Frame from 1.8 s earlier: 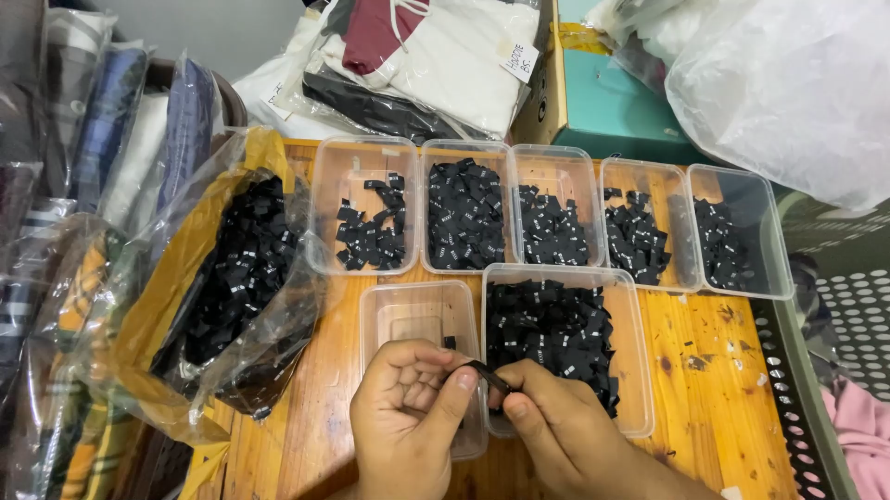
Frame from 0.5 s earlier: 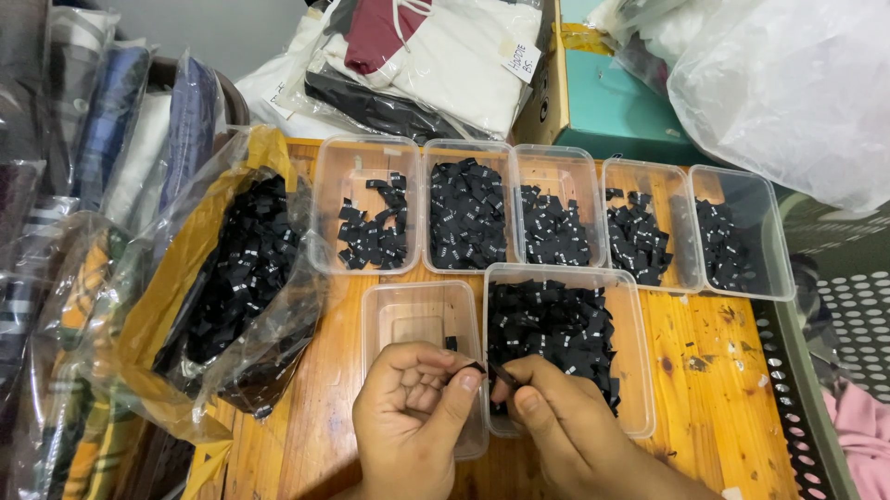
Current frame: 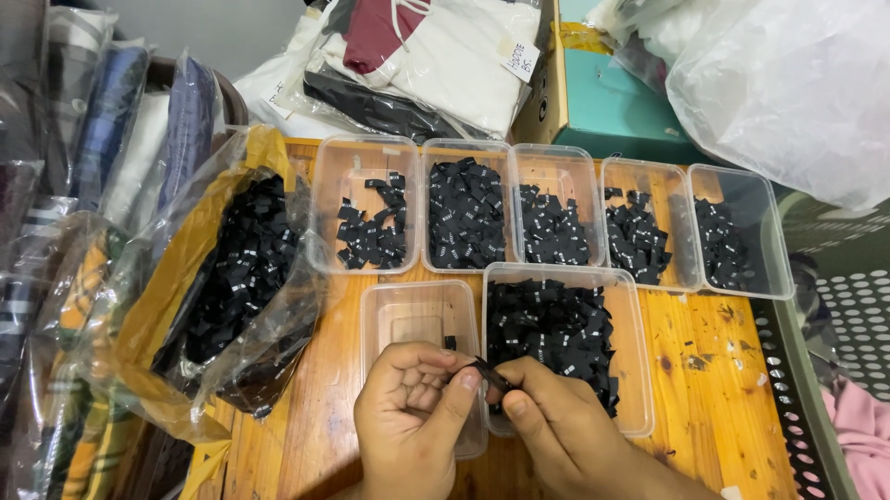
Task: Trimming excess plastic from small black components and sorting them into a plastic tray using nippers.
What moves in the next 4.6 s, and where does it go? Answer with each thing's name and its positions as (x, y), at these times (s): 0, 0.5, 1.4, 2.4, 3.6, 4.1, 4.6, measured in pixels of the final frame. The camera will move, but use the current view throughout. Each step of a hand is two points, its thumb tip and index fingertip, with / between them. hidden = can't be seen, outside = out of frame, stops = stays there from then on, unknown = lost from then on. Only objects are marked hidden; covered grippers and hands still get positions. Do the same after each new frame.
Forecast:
small black nippers: (498, 381) (511, 373) (548, 368) (504, 369) stops
small black tag piece: (473, 364) (472, 366) (508, 378) (477, 356) (469, 357) (472, 356) (478, 362)
left hand: (472, 375)/(451, 364) (474, 372)/(470, 360) (505, 389)/(502, 367) (468, 365)/(474, 356) (466, 368)/(469, 359) (470, 369)/(470, 357) (474, 372)/(476, 363)
right hand: (512, 398)/(488, 395) (526, 379)/(495, 390) (524, 383)/(529, 389) (522, 381)/(501, 389) stops

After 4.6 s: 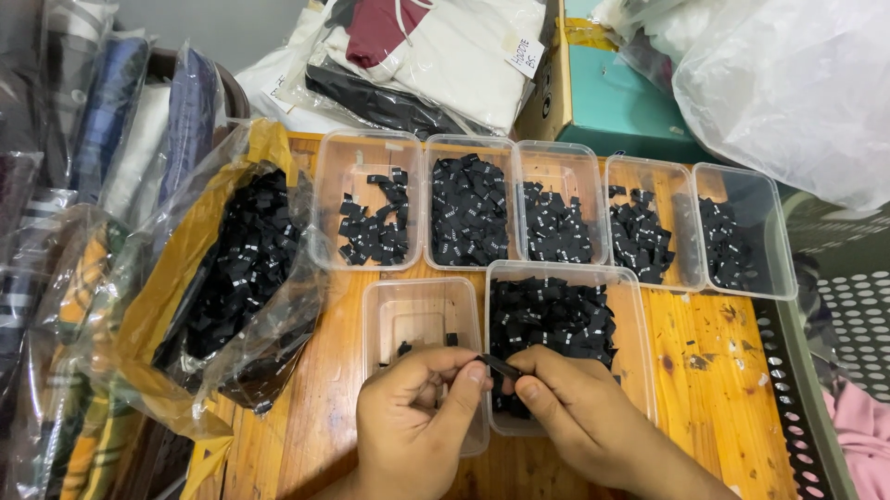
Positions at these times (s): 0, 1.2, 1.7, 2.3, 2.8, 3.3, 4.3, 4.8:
small black nippers: (505, 369) (507, 371) (509, 369) (561, 369) (580, 358) (585, 330) (593, 337) (559, 348)
small black tag piece: (481, 360) (486, 361) (488, 360) (508, 377) hidden hidden hidden hidden
left hand: (477, 370)/(479, 361) (484, 369)/(489, 365) (484, 371)/(489, 364) (507, 387)/(483, 344) (481, 372)/(494, 362) (475, 346)/(482, 337) (512, 359)/(506, 357) (486, 351)/(498, 344)
right hand: (521, 384)/(504, 388) (523, 386)/(506, 387) (526, 381)/(508, 388) (534, 378)/(518, 363) (538, 359)/(542, 376) (564, 338)/(554, 311) (572, 342)/(567, 337) (556, 359)/(550, 341)

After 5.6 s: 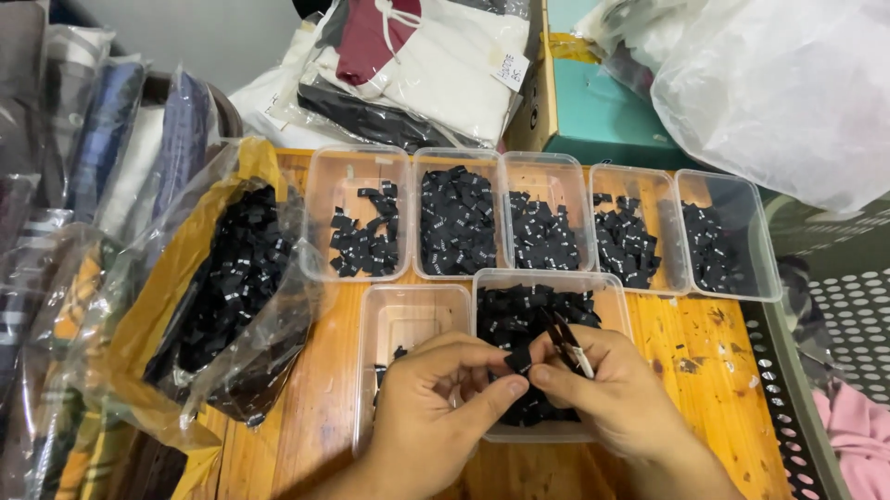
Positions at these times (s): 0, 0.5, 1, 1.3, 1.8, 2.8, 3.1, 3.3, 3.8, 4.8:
small black nippers: (569, 347) (576, 351) (563, 358) (567, 353) (574, 349) (564, 360) (567, 353) (566, 351) (567, 357) (570, 369)
left hand: (522, 381)/(514, 365) (504, 367)/(500, 356) (508, 376)/(502, 347) (501, 370)/(499, 359) (489, 364)/(507, 360) (504, 378)/(513, 393) (509, 384)/(510, 365) stops
right hand: (532, 368)/(539, 376) (535, 358)/(530, 353) (522, 374)/(521, 368) (527, 367)/(531, 369) (529, 360)/(533, 365) (518, 379)/(520, 374) (518, 372)/(523, 370) (523, 374)/(526, 365) (521, 370)/(524, 372) (525, 376)/(524, 374)

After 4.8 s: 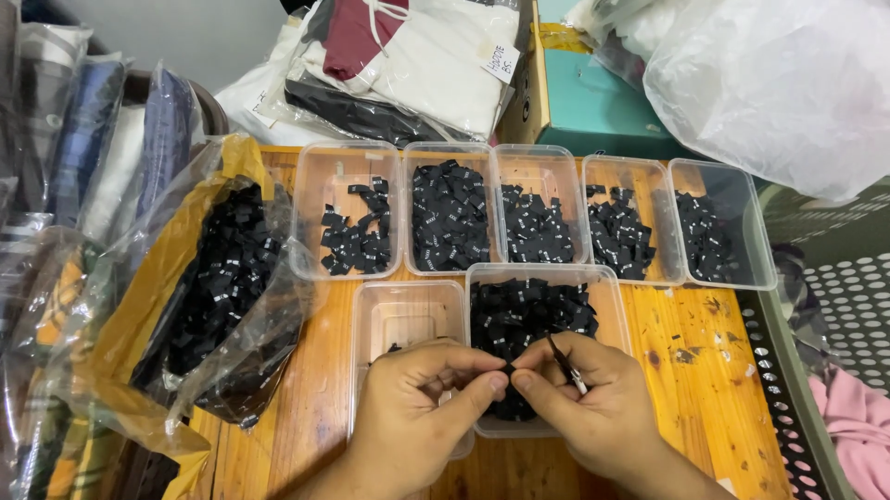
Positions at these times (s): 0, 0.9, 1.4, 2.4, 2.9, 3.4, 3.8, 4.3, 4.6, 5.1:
small black nippers: (566, 365) (570, 363) (565, 370) (510, 375) stops
small black tag piece: (508, 369) (505, 368) (508, 376) (489, 366) stops
left hand: (504, 379)/(505, 367) (500, 378)/(499, 366) (502, 383)/(504, 370) (482, 368)/(481, 362) (485, 373)/(483, 366) (483, 375)/(484, 365) (482, 375)/(484, 365) (485, 373)/(484, 366) (486, 373)/(484, 366) (481, 373)/(477, 367)
right hand: (521, 374)/(520, 372) (524, 374)/(519, 366) (520, 386)/(518, 375) (527, 388)/(498, 387) (522, 392)/(494, 381) (523, 396)/(498, 382) (523, 397)/(502, 380) (523, 398)/(504, 383) (521, 394)/(498, 384) (515, 398)/(498, 389)

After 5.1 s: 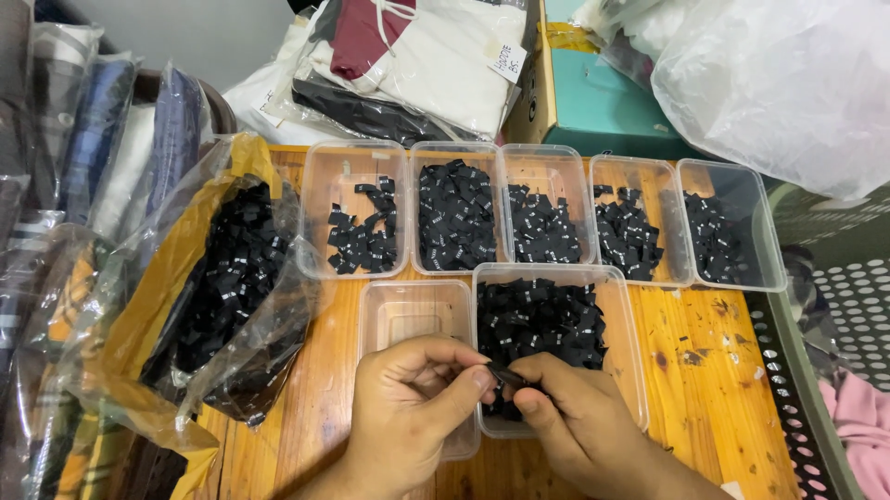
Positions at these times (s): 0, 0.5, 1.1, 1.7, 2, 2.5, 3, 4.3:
small black nippers: (512, 379) (511, 379) (511, 380) (510, 379) (510, 379) (513, 378) (513, 380) (558, 371)
small black tag piece: (494, 367) (492, 366) (491, 366) (490, 367) (491, 367) (494, 368) (492, 371) (516, 383)
left hand: (489, 373)/(485, 367) (487, 372)/(483, 369) (488, 375)/(484, 369) (486, 373)/(482, 370) (487, 373)/(484, 370) (490, 375)/(484, 375) (490, 375)/(487, 372) (512, 391)/(513, 353)
right hand: (523, 398)/(505, 390) (521, 396)/(503, 388) (521, 398)/(505, 384) (518, 398)/(505, 383) (519, 398)/(506, 383) (525, 391)/(511, 381) (524, 398)/(506, 386) (530, 383)/(526, 382)

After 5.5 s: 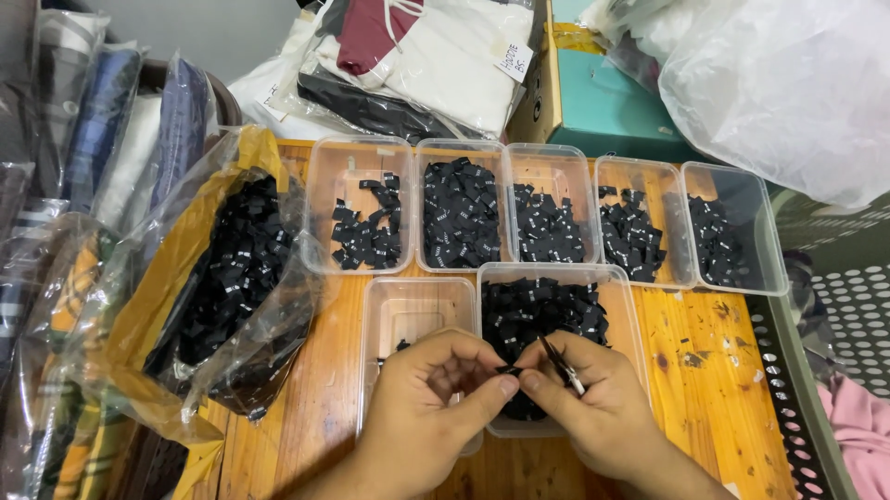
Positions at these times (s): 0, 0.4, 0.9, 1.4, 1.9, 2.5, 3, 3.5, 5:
small black nippers: (562, 365) (569, 362) (567, 364) (567, 363) (563, 365) (562, 371) (527, 372) (528, 379) (560, 367)
left hand: (516, 382)/(502, 373) (508, 376)/(499, 367) (516, 384)/(506, 363) (507, 374)/(514, 361) (508, 377)/(515, 361) (501, 371)/(500, 359) (493, 373)/(491, 364) (494, 380)/(491, 380) (504, 376)/(508, 366)
right hand: (525, 374)/(522, 374) (530, 373)/(525, 365) (528, 373)/(529, 378) (528, 370)/(533, 378) (525, 371)/(528, 377) (550, 374)/(533, 355) (539, 383)/(514, 371) (531, 386)/(512, 376) (522, 377)/(522, 374)

